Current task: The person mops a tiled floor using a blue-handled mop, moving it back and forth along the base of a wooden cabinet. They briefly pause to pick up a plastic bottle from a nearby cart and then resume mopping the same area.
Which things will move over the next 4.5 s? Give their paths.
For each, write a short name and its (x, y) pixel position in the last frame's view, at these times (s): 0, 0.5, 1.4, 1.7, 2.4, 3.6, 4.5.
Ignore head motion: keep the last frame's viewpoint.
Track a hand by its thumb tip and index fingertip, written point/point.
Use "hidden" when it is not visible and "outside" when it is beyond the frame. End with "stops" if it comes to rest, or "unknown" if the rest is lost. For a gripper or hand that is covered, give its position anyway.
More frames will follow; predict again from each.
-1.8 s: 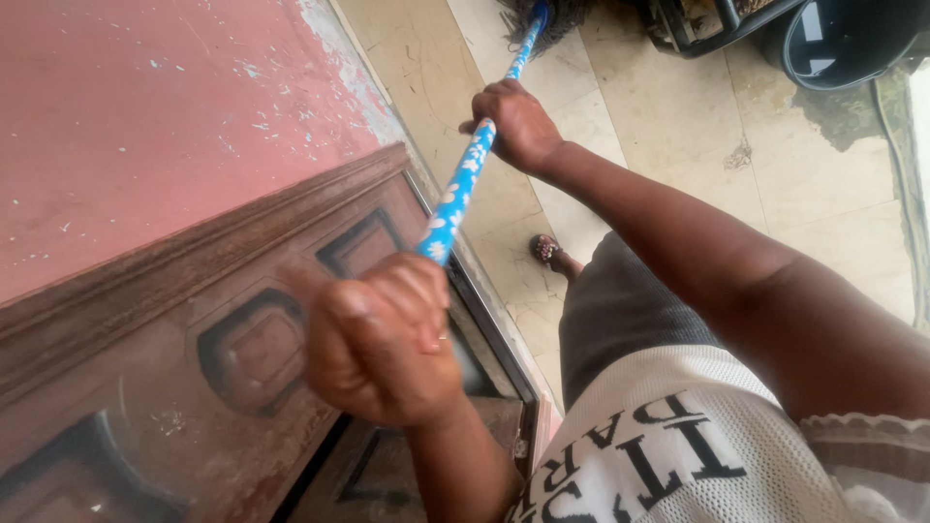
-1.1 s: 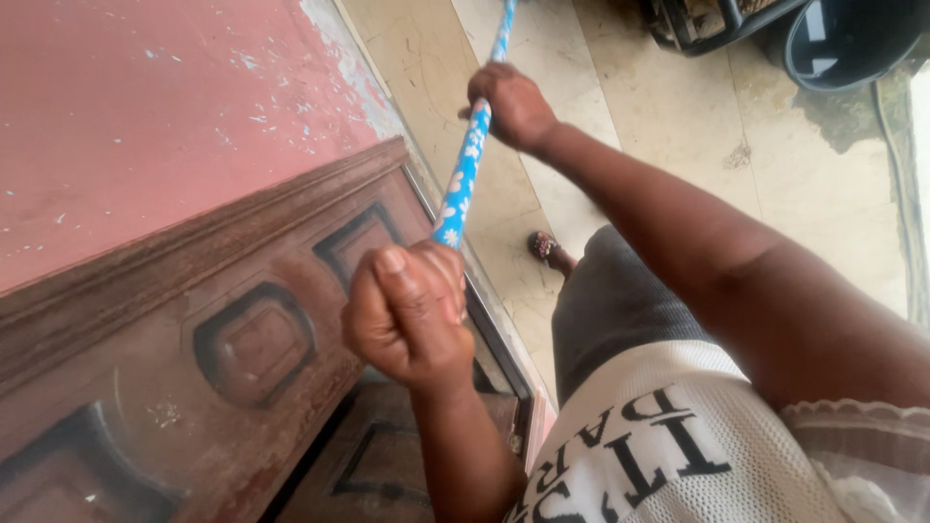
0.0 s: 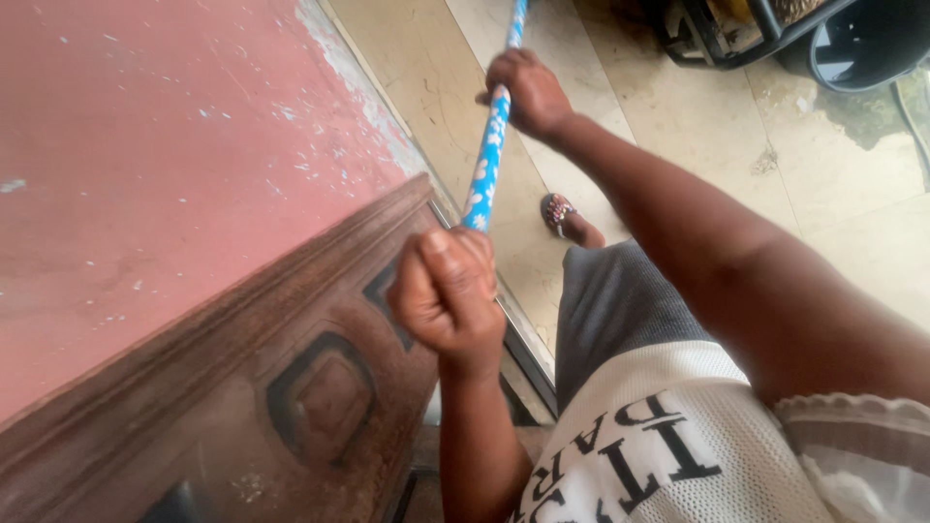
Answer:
mop with blue floral handle: (498, 110) (530, 40) outside outside outside (413, 30) (485, 61)
clear plastic bottle with green cap: hidden hidden outside outside outside (588, 19) (576, 27)
left hand: (439, 237)/(468, 275) (513, 140)/(526, 187) outside outside outside (387, 85)/(359, 75) (465, 65)/(430, 37)
right hand: (489, 103)/(499, 93) (504, 50)/(510, 32) outside outside outside (599, 64)/(606, 35) (629, 35)/outside

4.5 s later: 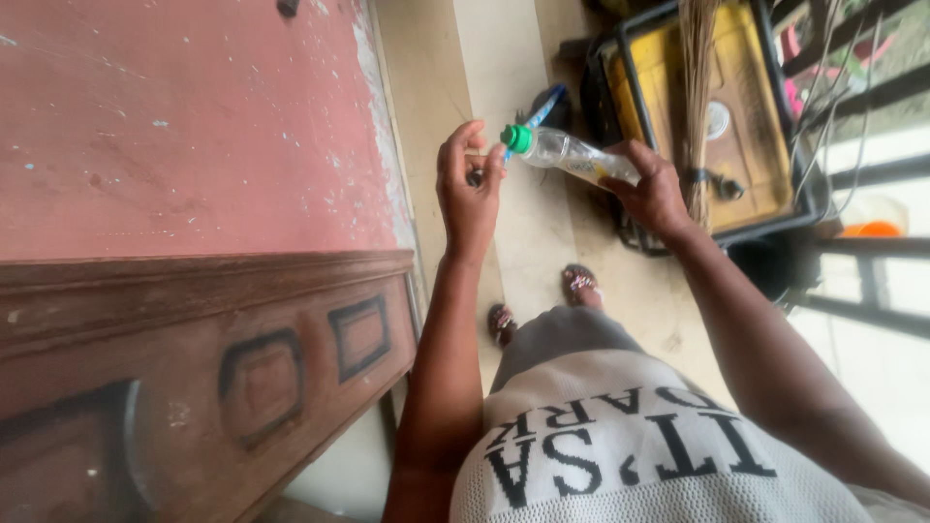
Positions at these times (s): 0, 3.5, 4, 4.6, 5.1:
mop with blue floral handle: (510, 150) hidden (535, 49) (557, 23) (490, 163)
clear plastic bottle with green cap: (573, 155) (599, 142) (641, 170) (732, 161) (732, 161)
right hand: (605, 179)/(612, 149) (627, 172)/(628, 149) (646, 194)/(660, 168) (633, 147)/(645, 127) (485, 181)/(489, 175)

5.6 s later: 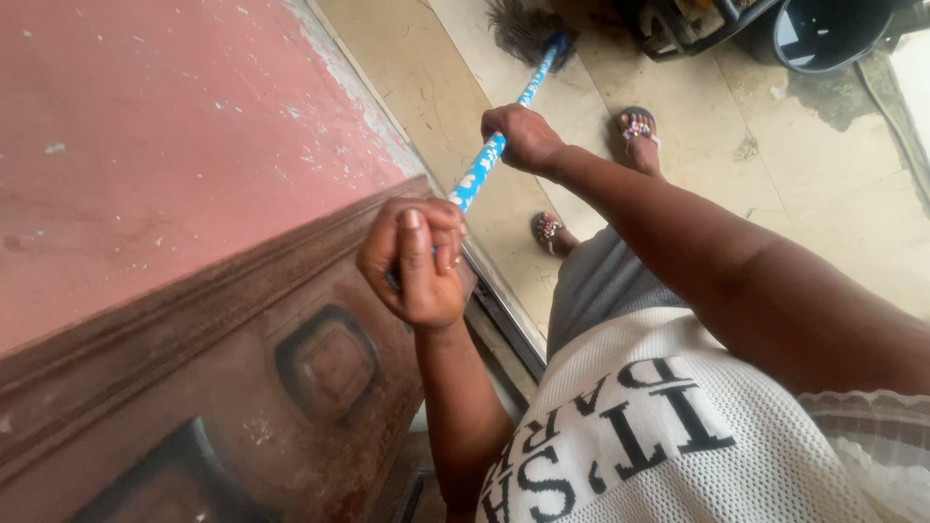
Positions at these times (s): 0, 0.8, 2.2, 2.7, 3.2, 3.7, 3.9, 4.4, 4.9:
mop with blue floral handle: (493, 150) (566, 175) (594, 137) (607, 181) (603, 126) (558, 154) (553, 166) (510, 111) (520, 211)
left hand: (407, 214)/(443, 222) (494, 267)/(515, 282) (603, 252)/(608, 274) (574, 333)/(584, 343) (669, 280)/(664, 295) (549, 275)/(560, 290) (584, 297)/(590, 320) (528, 236)/(539, 248) (567, 285)/(574, 289)
right hand: (502, 143)/(493, 139) (551, 167)/(548, 162) (551, 125)/(556, 120) (561, 165)/(568, 160) (553, 116)/(558, 112) (519, 157)/(525, 150) (518, 169)/(522, 161) (494, 110)/(487, 104) (494, 207)/(494, 203)

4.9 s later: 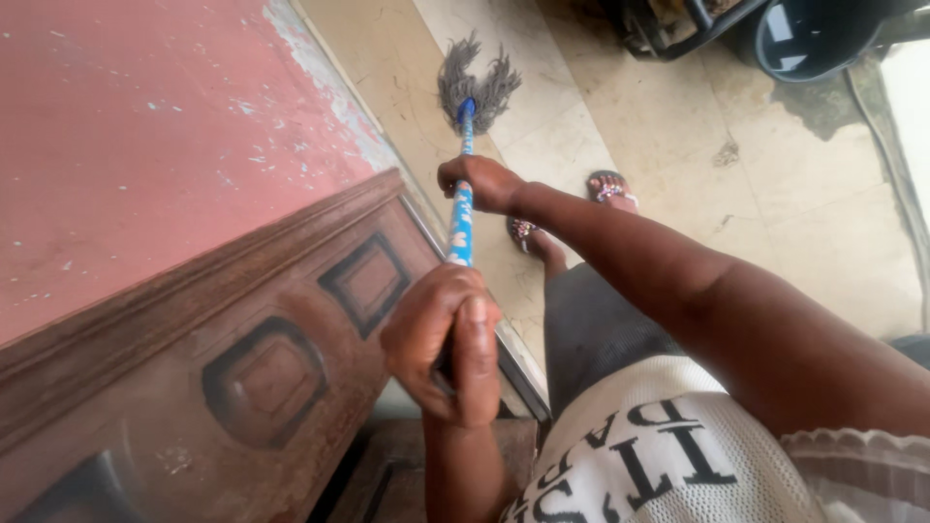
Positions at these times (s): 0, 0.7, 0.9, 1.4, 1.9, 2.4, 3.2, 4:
mop with blue floral handle: (462, 200) (505, 181) (467, 205) (523, 160) (463, 191) (471, 174) (511, 116) (460, 164)
left hand: (468, 300)/(482, 301) (505, 338)/(518, 345) (557, 301)/(559, 320) (511, 340)/(521, 337) (529, 335)/(538, 346) (506, 335)/(517, 337) (609, 294)/(607, 297) (356, 302)/(378, 312)
right hand: (452, 190)/(452, 186) (492, 161)/(487, 158) (445, 198)/(447, 196) (513, 145)/(512, 135) (449, 171)/(451, 173) (467, 155)/(469, 149) (485, 108)/(495, 101) (468, 164)/(477, 157)

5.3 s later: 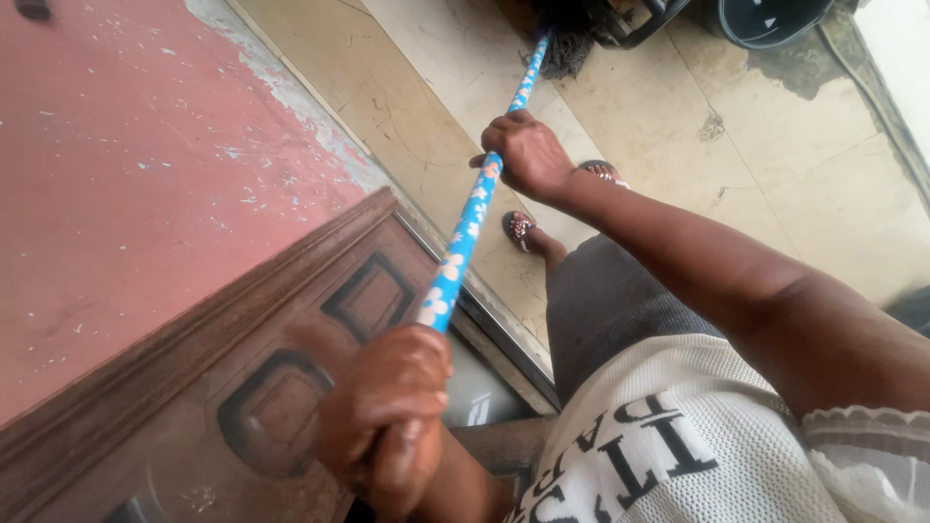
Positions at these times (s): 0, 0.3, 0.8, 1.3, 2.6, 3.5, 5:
mop with blue floral handle: (488, 174) (514, 130) (533, 120) (518, 185) (412, 160) (477, 174) (540, 192)
left hand: (413, 419)/(431, 402) (517, 345)/(527, 334) (532, 319)/(541, 305) (434, 382)/(444, 365) (465, 303)/(484, 306) (463, 364)/(470, 347) (519, 354)/(537, 347)
right hand: (481, 165)/(501, 159) (490, 125)/(506, 122) (503, 113)/(515, 110) (506, 162)/(517, 161) (406, 151)/(413, 138) (469, 158)/(483, 147) (523, 170)/(524, 168)

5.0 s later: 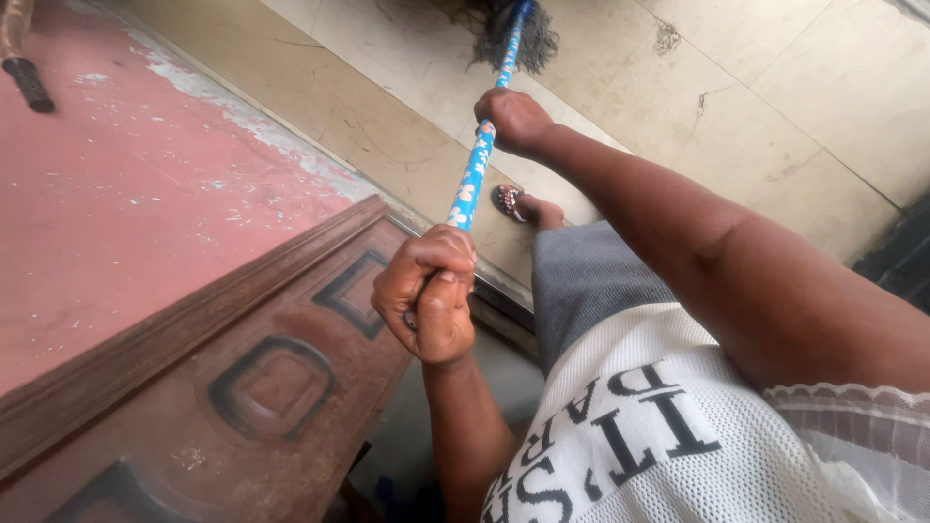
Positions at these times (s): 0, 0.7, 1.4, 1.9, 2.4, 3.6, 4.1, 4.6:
mop with blue floral handle: (484, 141) (575, 75) (596, 88) (620, 102) (572, 44) (538, 122) (587, 44) (563, 94)
left hand: (449, 278)/(462, 267) (598, 231)/(612, 226) (576, 210)/(597, 197) (566, 225)/(590, 216) (619, 190)/(626, 183) (505, 254)/(527, 243) (631, 186)/(643, 181) (572, 198)/(586, 184)
right hand: (489, 133)/(490, 131) (555, 71)/(563, 62) (574, 95)/(572, 90) (595, 106)/(601, 104) (531, 49)/(540, 43) (511, 123)/(519, 118) (549, 57)/(558, 45) (523, 109)/(534, 104)

